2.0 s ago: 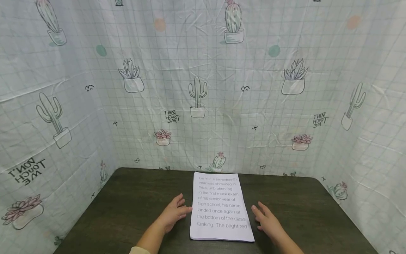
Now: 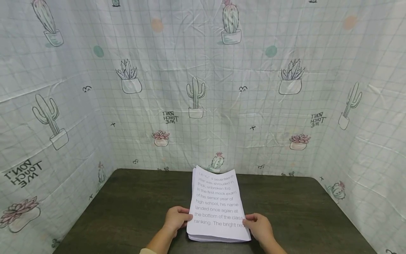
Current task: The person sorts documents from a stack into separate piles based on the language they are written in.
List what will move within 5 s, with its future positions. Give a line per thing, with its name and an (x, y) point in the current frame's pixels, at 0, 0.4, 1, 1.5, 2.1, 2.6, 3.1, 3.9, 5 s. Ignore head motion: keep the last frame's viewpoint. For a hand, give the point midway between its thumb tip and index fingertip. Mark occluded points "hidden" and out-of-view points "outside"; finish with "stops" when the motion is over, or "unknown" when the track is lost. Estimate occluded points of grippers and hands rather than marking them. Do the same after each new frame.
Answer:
white sheet with English text: (217, 203) (217, 202) (217, 201) (222, 194) (240, 190) (255, 194) (268, 196) (280, 199) (279, 208)
left hand: (199, 213) (198, 213) (199, 203) (202, 201) (219, 201) (234, 202) (248, 204) (262, 208) (264, 216)
right hand: (250, 220) (249, 221) (250, 214) (255, 209) (276, 206) (292, 209) (309, 213) (325, 212) (323, 220)

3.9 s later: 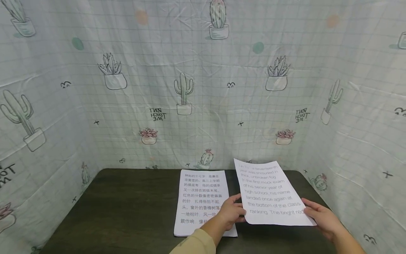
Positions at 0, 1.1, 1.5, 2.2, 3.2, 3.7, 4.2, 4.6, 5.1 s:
white sheet with English text: (268, 193) (267, 202) stops
left hand: (250, 203) (253, 210) (253, 211) (240, 201) (199, 185) (180, 184) (177, 194) (180, 204) (185, 209)
right hand: (309, 203) (307, 211) (309, 211) (301, 197) (265, 188) (251, 188) (243, 196) (241, 205) (239, 209)

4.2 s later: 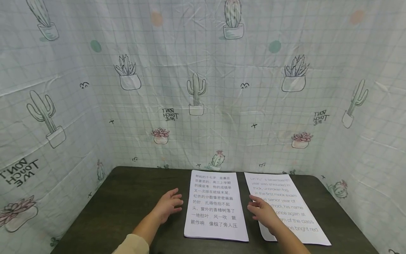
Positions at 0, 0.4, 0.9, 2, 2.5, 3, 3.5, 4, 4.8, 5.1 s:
white sheet with Chinese text: (215, 203) (215, 203) (215, 204) (215, 201) (217, 200) (217, 190) (207, 184) (192, 183) (169, 186) (162, 186)
left hand: (187, 194) (190, 204) (196, 209) (196, 209) (199, 204) (198, 199) (186, 192) (172, 192) (148, 196) (141, 197)
right hand: (255, 200) (252, 209) (250, 213) (249, 215) (251, 214) (252, 204) (242, 197) (227, 194) (203, 196) (196, 197)

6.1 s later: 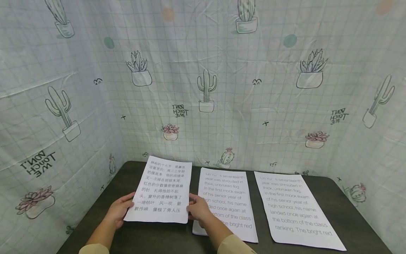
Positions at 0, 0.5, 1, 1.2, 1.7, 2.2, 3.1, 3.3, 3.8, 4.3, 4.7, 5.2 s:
left hand: (143, 197) (143, 199) (143, 199) (143, 199) (138, 196) (137, 191) (169, 187) (175, 188) (188, 189) (196, 191) (197, 196) (199, 200)
right hand: (195, 200) (193, 203) (192, 204) (192, 204) (192, 203) (190, 199) (213, 194) (218, 194) (234, 194) (254, 197) (262, 202) (262, 209)

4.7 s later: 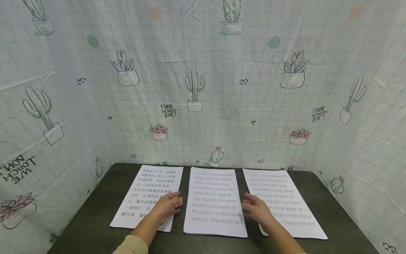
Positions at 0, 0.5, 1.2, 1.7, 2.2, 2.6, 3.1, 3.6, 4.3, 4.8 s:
white sheet with English text: (214, 200) (214, 200) (214, 201) (213, 200) (213, 199) (213, 198) (213, 197) (214, 195) (220, 185) (236, 185)
left hand: (188, 195) (190, 199) (194, 207) (195, 206) (194, 206) (194, 206) (195, 204) (195, 200) (200, 197) (216, 197)
right hand: (250, 198) (251, 205) (247, 210) (244, 212) (244, 211) (244, 211) (244, 212) (248, 209) (255, 204) (271, 204)

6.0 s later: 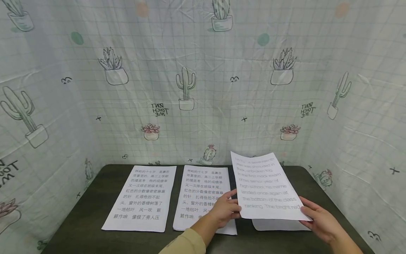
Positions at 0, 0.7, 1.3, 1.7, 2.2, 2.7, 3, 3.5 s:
white sheet with English text: (264, 186) (272, 191) (269, 195) stops
left hand: (246, 199) (255, 204) (258, 206) (260, 207) (259, 207) (244, 199) (231, 195) (207, 193)
right hand: (304, 202) (311, 202) (313, 204) (312, 208) (312, 205) (300, 198) (290, 197) (274, 193)

